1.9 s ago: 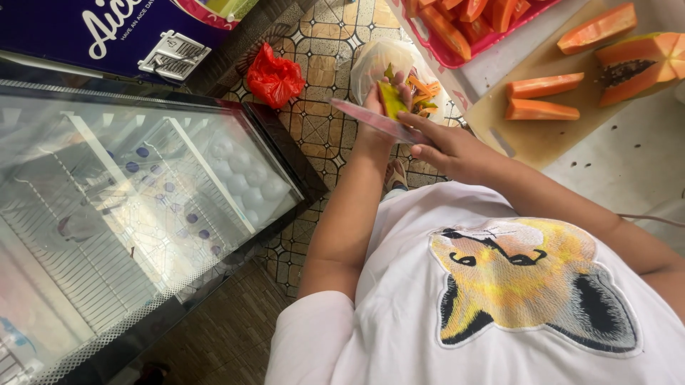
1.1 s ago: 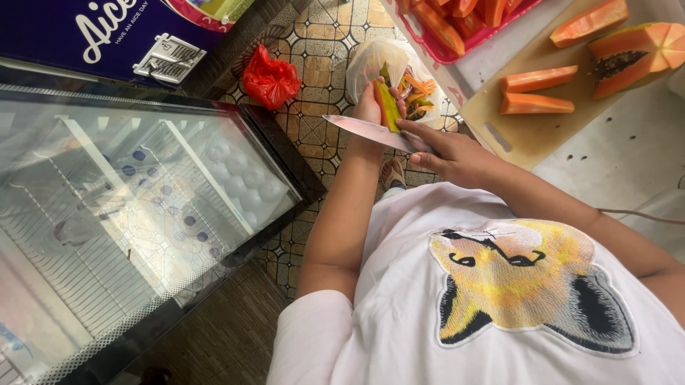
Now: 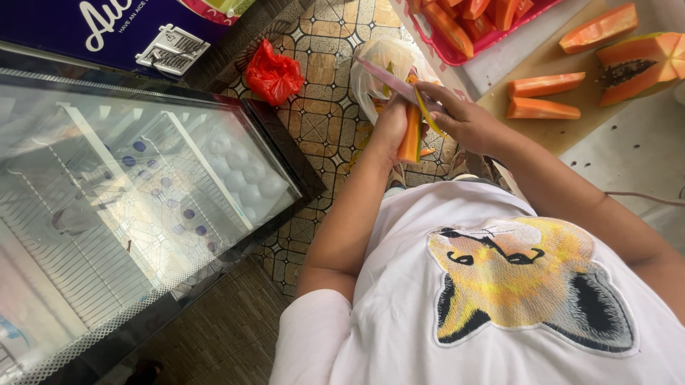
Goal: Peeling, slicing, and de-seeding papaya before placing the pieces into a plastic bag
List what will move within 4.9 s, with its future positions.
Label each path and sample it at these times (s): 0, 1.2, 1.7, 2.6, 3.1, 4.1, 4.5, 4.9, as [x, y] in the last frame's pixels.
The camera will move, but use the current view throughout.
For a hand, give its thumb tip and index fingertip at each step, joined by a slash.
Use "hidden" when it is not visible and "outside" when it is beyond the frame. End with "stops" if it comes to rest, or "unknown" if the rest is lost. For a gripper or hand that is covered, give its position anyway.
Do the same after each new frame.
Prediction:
kitchen knife with black handle: [405, 90] [466, 99] [448, 116] [399, 141] [400, 126] [402, 107] [409, 100] [408, 102]
papaya slice: [410, 128] [402, 131] [418, 112] [404, 100] [410, 102] [417, 114] [423, 116] [427, 113]
left hand: [405, 86]/[417, 85] [413, 93]/[434, 95] [422, 75]/[435, 76] [391, 64]/[412, 65] [398, 67]/[413, 68] [407, 73]/[424, 78] [417, 77]/[436, 70] [429, 132]/[428, 67]
right hand: [425, 106]/[410, 76] [472, 122]/[467, 86] [464, 143]/[456, 115] [426, 160]/[417, 116] [429, 148]/[422, 109] [434, 134]/[431, 96] [443, 125]/[434, 95] [443, 133]/[438, 99]

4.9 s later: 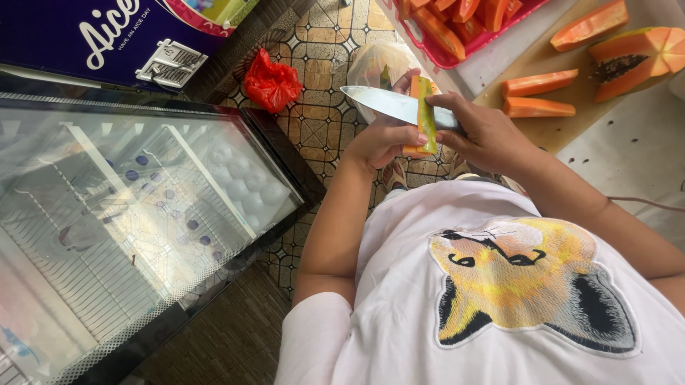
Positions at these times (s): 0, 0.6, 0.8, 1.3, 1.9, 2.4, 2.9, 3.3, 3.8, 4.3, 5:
kitchen knife with black handle: [401, 107] [400, 111] [400, 112] [404, 101] [400, 98] [425, 84] [430, 80] [428, 72] [427, 69] [591, 49] outside
papaya slice: [421, 118] [417, 121] [415, 122] [416, 136] [403, 144] [348, 182] [338, 197] [341, 198] [344, 194] [502, 132] [539, 127]
left hand: [423, 136]/[420, 71] [420, 141]/[422, 75] [427, 139]/[426, 77] [428, 145]/[435, 82] [414, 159]/[418, 87] [359, 196]/[351, 150] [350, 205]/[339, 166] [353, 206]/[342, 166] [355, 202]/[346, 163] [477, 152]/[511, 117] [592, 79]/[642, 20]
right hand: [437, 136]/[431, 103] [437, 139]/[432, 105] [440, 139]/[433, 86] [439, 131]/[430, 80] [425, 124]/[419, 96] [433, 99]/[423, 74] [444, 92]/[416, 76] [447, 88]/[415, 80] [428, 94]/[413, 80] [562, 98]/[576, 80] outside

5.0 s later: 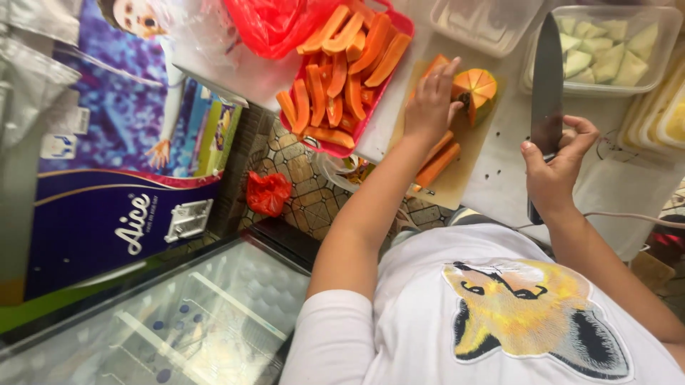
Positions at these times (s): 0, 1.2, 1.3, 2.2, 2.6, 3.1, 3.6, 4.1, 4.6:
kitchen knife with black handle: [546, 112] [495, 115] [455, 131] [311, 239] [297, 229] [295, 219] [297, 191] [313, 182] [291, 239]
papaya slice: hidden [405, 117] [375, 139] [323, 214] [322, 221] [322, 217] [315, 219] [306, 220] [306, 205]
left hand: [460, 107]/[455, 62] [399, 112]/[390, 101] [352, 126]/[363, 121] [305, 203]/[307, 190] [304, 206]/[307, 194] [302, 200]/[306, 187] [306, 197]/[312, 194] [285, 206]/[302, 201] [287, 195]/[292, 189]
right hand: [530, 145]/[564, 126] [486, 148]/[511, 119] [458, 161]/[466, 129] [329, 248]/[316, 223] [319, 237]/[306, 213] [319, 228]/[306, 206] [321, 203]/[306, 180] [333, 193]/[314, 172] [313, 249]/[299, 225]

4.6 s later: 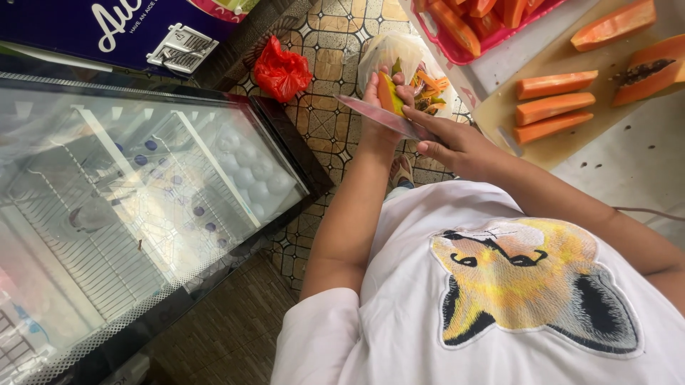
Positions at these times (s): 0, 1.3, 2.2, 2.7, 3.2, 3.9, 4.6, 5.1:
kitchen knife with black handle: [391, 121] [398, 105] [403, 81] [441, 61] [413, 78] [378, 147] [381, 124] [382, 112]
papaya slice: [390, 96] [408, 114] [414, 133] [380, 132] [384, 129] [385, 112] [393, 119] [394, 124]
left hand: [374, 72]/[386, 68] [400, 84]/[418, 83] [413, 89]/[431, 97] [367, 104]/[379, 103] [376, 101]/[390, 103] [378, 84]/[385, 80] [384, 87]/[389, 81] [380, 88]/[393, 85]
right hand: [419, 146]/[404, 111] [422, 123]/[411, 92] [420, 107]/[420, 87] [452, 78]/[439, 40] [424, 105]/[426, 64] [402, 159]/[388, 118] [412, 145]/[400, 102] [417, 136]/[404, 100]

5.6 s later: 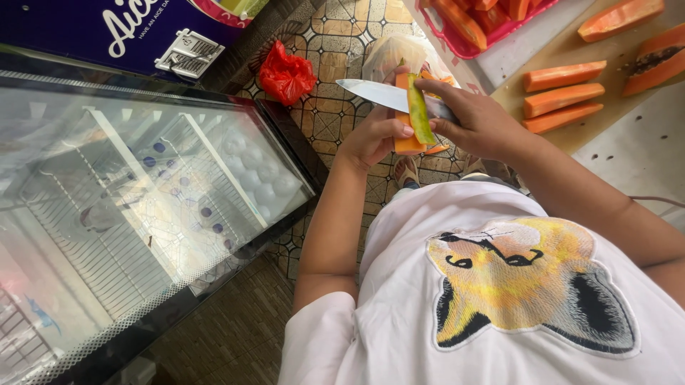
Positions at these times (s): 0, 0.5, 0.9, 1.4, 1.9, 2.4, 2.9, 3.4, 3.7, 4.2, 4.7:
kitchen knife with black handle: [396, 98] [399, 94] [408, 97] [451, 134] [462, 105] [605, 130] [668, 118] [675, 115] outside outside outside
papaya slice: [409, 114] [409, 124] [404, 138] [340, 201] [416, 131] [579, 55] [574, 56] [568, 57] stops
left hand: [408, 132]/[411, 70] [428, 130]/[417, 74] [416, 148]/[406, 100] [351, 204]/[342, 173] [430, 141]/[425, 108] [556, 82]/[578, 46] [641, 61]/outside [648, 65]/outside [634, 62]/outside outside/[641, 62] [670, 83]/[640, 67]
right hand: [432, 125]/[418, 85] [435, 121]/[422, 80] [429, 111]/[418, 97] [414, 93]/[412, 110] [469, 127]/[468, 114] [598, 158]/[603, 142] [650, 146]/[657, 134] [659, 142]/[656, 136] [676, 119]/outside outside outside

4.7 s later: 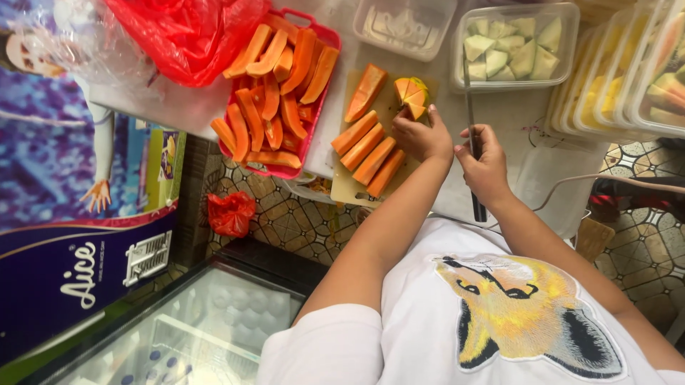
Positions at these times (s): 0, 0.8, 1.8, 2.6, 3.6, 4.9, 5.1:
kitchen knife with black handle: [472, 130] [404, 69] [398, 72] [284, 273] [248, 277] [255, 222] [260, 210]
papaya slice: hidden hidden [394, 129] [301, 214] [260, 232] [276, 240] [265, 251]
left hand: [432, 108]/[405, 112] [412, 100]/[409, 107] [380, 129]/[372, 129] [282, 209]/[287, 202] [244, 225]/[245, 213] [253, 228]/[259, 214] [245, 244]/[252, 232]
right hand: [458, 147]/[463, 135] [409, 97]/[424, 79] [399, 102]/[413, 69] [304, 284]/[286, 251] [266, 284]/[255, 261] [263, 230]/[248, 211] [273, 221]/[252, 210]

